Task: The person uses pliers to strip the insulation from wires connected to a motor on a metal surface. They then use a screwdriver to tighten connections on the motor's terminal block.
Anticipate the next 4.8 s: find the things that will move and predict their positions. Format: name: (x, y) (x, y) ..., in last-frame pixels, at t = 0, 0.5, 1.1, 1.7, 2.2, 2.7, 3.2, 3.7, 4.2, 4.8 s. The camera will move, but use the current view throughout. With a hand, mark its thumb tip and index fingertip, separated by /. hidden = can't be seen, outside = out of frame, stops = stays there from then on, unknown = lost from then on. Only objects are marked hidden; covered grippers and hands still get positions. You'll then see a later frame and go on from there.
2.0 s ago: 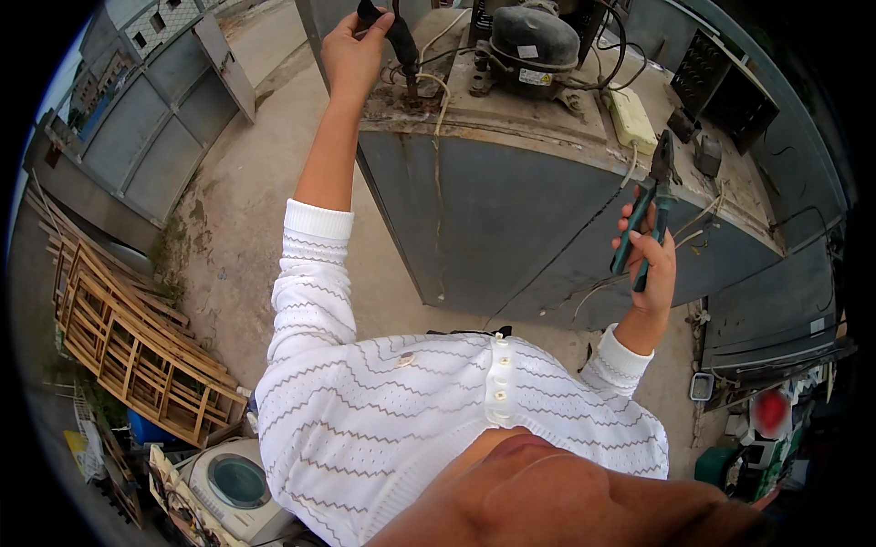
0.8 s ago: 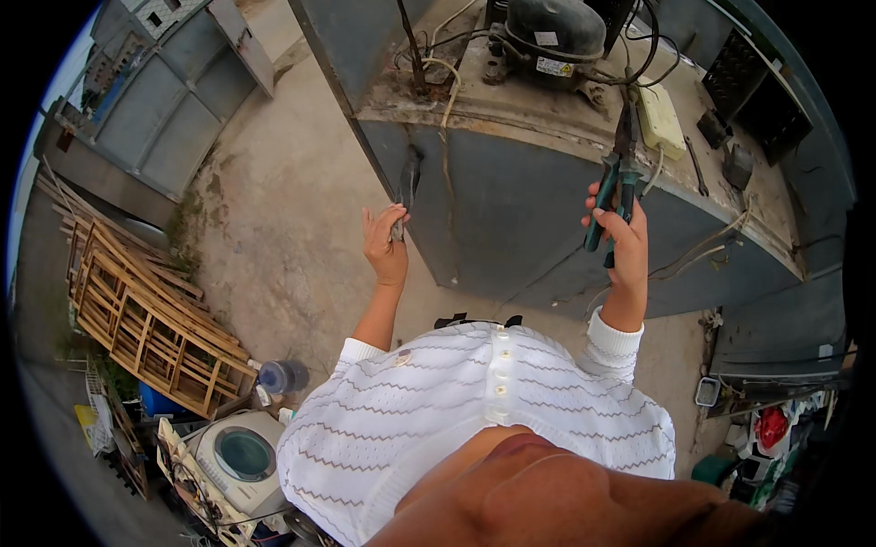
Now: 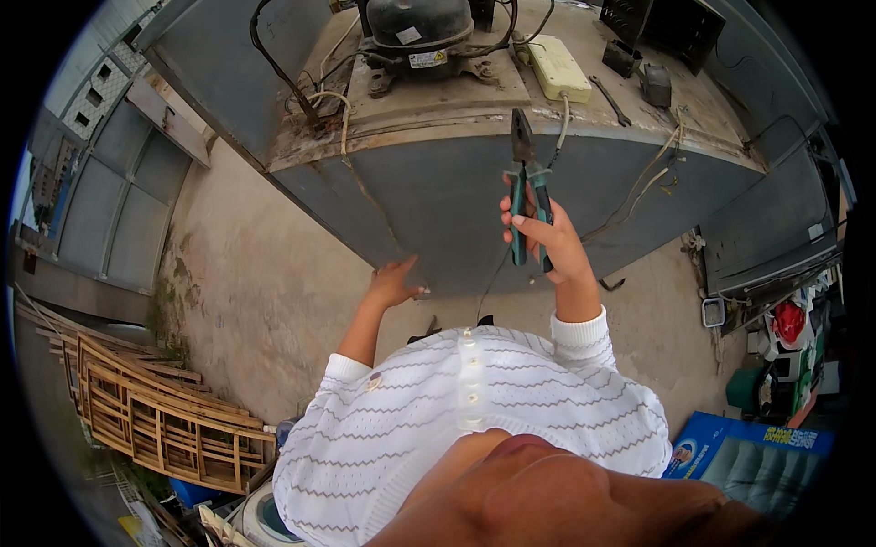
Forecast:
green-handled pliers: (527, 178) (533, 172) (520, 128) (515, 94) (519, 79) (524, 93) (519, 95) (521, 93) (533, 87) (525, 90)
left hand: (415, 286)/(412, 260) (486, 203)/(493, 179) (507, 156)/(521, 138) (525, 125)/(533, 114) (567, 143)/(520, 86) (486, 107)/(473, 84) (467, 62)/(460, 79) (479, 54)/(481, 64) (463, 69)/(466, 81) (441, 64)/(435, 46)
right hand: (517, 221)/(505, 187) (537, 223)/(510, 181) (537, 153)/(527, 151) (530, 107)/(517, 118) (522, 100)/(507, 104) (534, 80)/(516, 112) (509, 131)/(507, 114) (515, 123)/(515, 120) (532, 112)/(535, 114) (516, 104)/(519, 114)

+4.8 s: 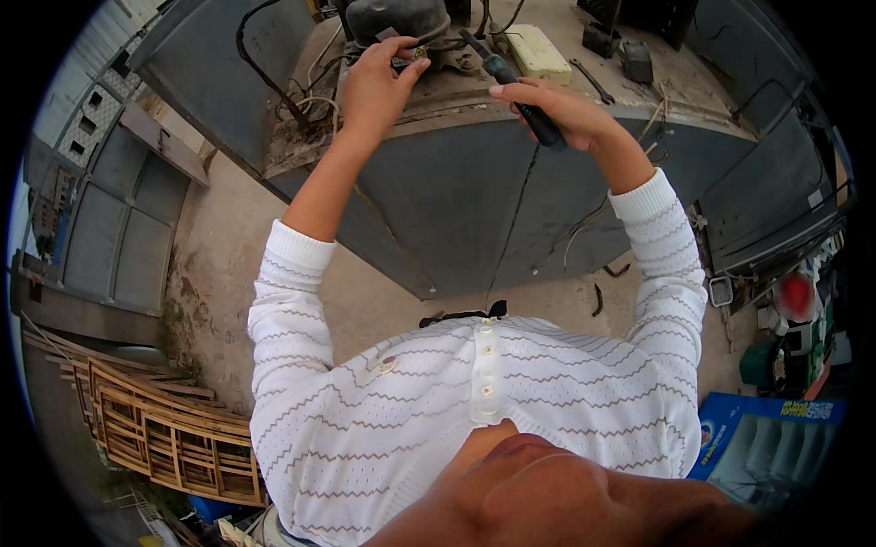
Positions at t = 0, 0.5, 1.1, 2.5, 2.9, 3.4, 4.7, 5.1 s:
green-handled pliers: (504, 77) (501, 79) (519, 105) (551, 157) (561, 159) (557, 164) (568, 178) (566, 181)
left hand: (421, 60)/(414, 44) (434, 30)/(431, 23) (470, 24)/(466, 17) (481, 66)/(471, 19) (474, 74)/(452, 56) (484, 67)/(474, 53) (487, 47)/(461, 14) (498, 27)/(475, 12)
right hand: (495, 90)/(502, 101) (497, 108)/(490, 95) (510, 146)/(511, 127) (534, 190)/(531, 171) (546, 194)/(540, 173) (537, 202)/(537, 178) (550, 212)/(547, 189) (547, 213)/(545, 191)

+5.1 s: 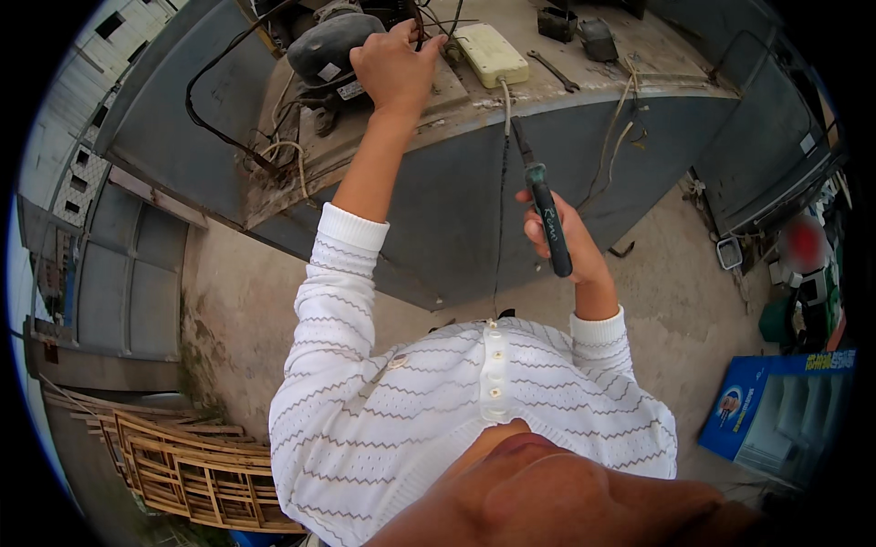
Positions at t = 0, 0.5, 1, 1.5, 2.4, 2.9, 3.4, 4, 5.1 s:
green-handled pliers: (538, 185) (520, 158) (516, 155) (465, 104) (446, 77) (460, 75) (457, 73) (457, 70) hidden
left hand: (444, 37)/(418, 25) (448, 6)/(430, 10) (439, 91)/(413, 89) (451, 111)/(477, 102) (445, 57)/(461, 55) (483, 69)/(474, 57) (492, 53)/(512, 71) (489, 53)/(504, 70) (507, 51)/(531, 64)
right hand: (522, 223)/(520, 198) (530, 178)/(492, 182) (495, 197)/(516, 170) (466, 136)/(475, 121) (452, 139)/(472, 81) (478, 113)/(494, 102) (482, 129)/(493, 128) (477, 126)/(491, 120) (501, 103)/(510, 104)

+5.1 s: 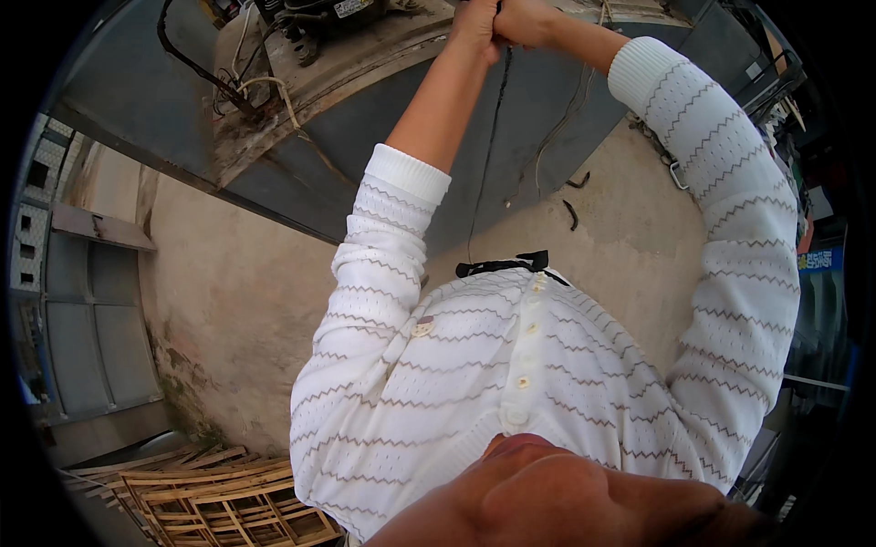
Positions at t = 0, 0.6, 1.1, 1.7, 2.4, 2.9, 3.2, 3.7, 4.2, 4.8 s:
green-handled pliers: hidden hidden hidden outside outside outside outside (476, 0) outside (477, 7)
left hand: outside outside outside/(496, 1) outside outside outside outside outside/(503, 2) outside outside/(487, 10)
right hand: (490, 24)/(496, 27) (483, 13)/(484, 16) (475, 23)/(480, 20) (508, 31)/(502, 21) (505, 26)/(515, 23) (505, 43)/(510, 32) (508, 44)/(507, 28) (500, 45)/(501, 41) (515, 36)/outside (501, 49)/(496, 51)

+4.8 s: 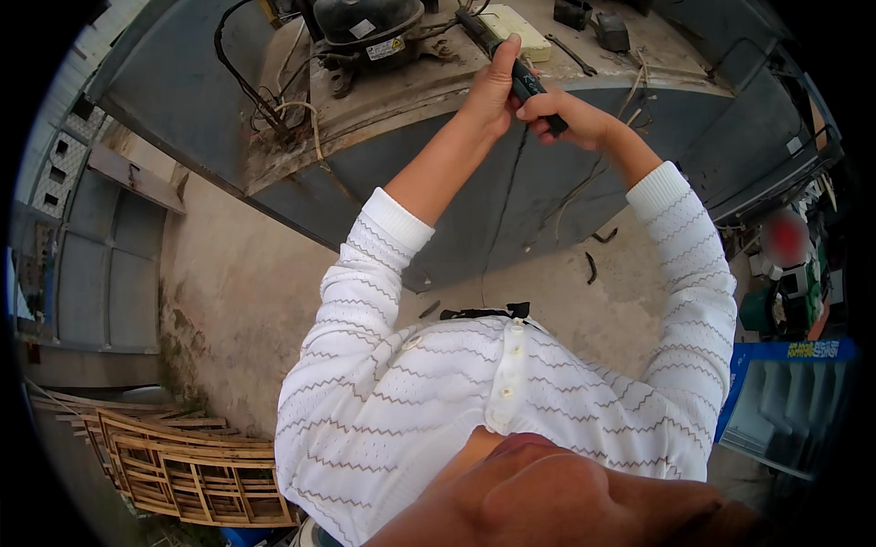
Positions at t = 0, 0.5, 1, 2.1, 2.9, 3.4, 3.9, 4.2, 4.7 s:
green-handled pliers: (506, 63) (516, 52) (519, 48) (519, 44) (518, 54) (516, 53) (506, 43) stops
left hand: (515, 42)/(519, 66) (552, 58)/(555, 51) (511, 44)/(538, 35) (524, 42)/(543, 34) (527, 39)/(540, 58) (541, 41)/(538, 58) (532, 48)/(546, 33) (503, 47)/(531, 48) (543, 42)/(541, 52)
right hand: (521, 111)/(519, 110) (536, 105)/(538, 95) (552, 94)/(552, 70) (546, 92)/(547, 65) (539, 93)/(542, 104) (531, 87)/(537, 97) (538, 88)/(544, 60) (530, 95)/(531, 79) (526, 90)/(531, 96)

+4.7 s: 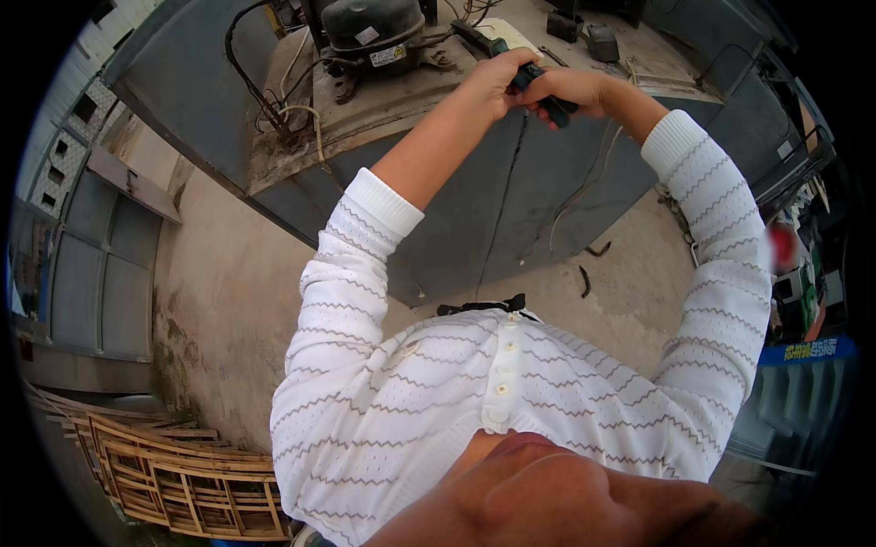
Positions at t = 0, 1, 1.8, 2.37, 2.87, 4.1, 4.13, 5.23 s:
green-handled pliers: (505, 57) (506, 58) (498, 66) (508, 28) outside hidden hidden (486, 99)
thin black compressor tube: (467, 10) (467, 10) (467, 10) (456, 4) outside hidden hidden hidden
left hand: (534, 52)/(533, 63) (519, 44)/(524, 59) (508, 47)/(517, 69) (528, 38)/(528, 36) (389, 97)/(385, 81) (283, 193)/(282, 177) (286, 190)/(285, 174) (449, 210)/(427, 133)
right hand: (519, 98)/(524, 104) (518, 100)/(524, 105) (500, 99)/(507, 113) (539, 56)/(537, 34) outside outside outside (504, 124)/(492, 128)

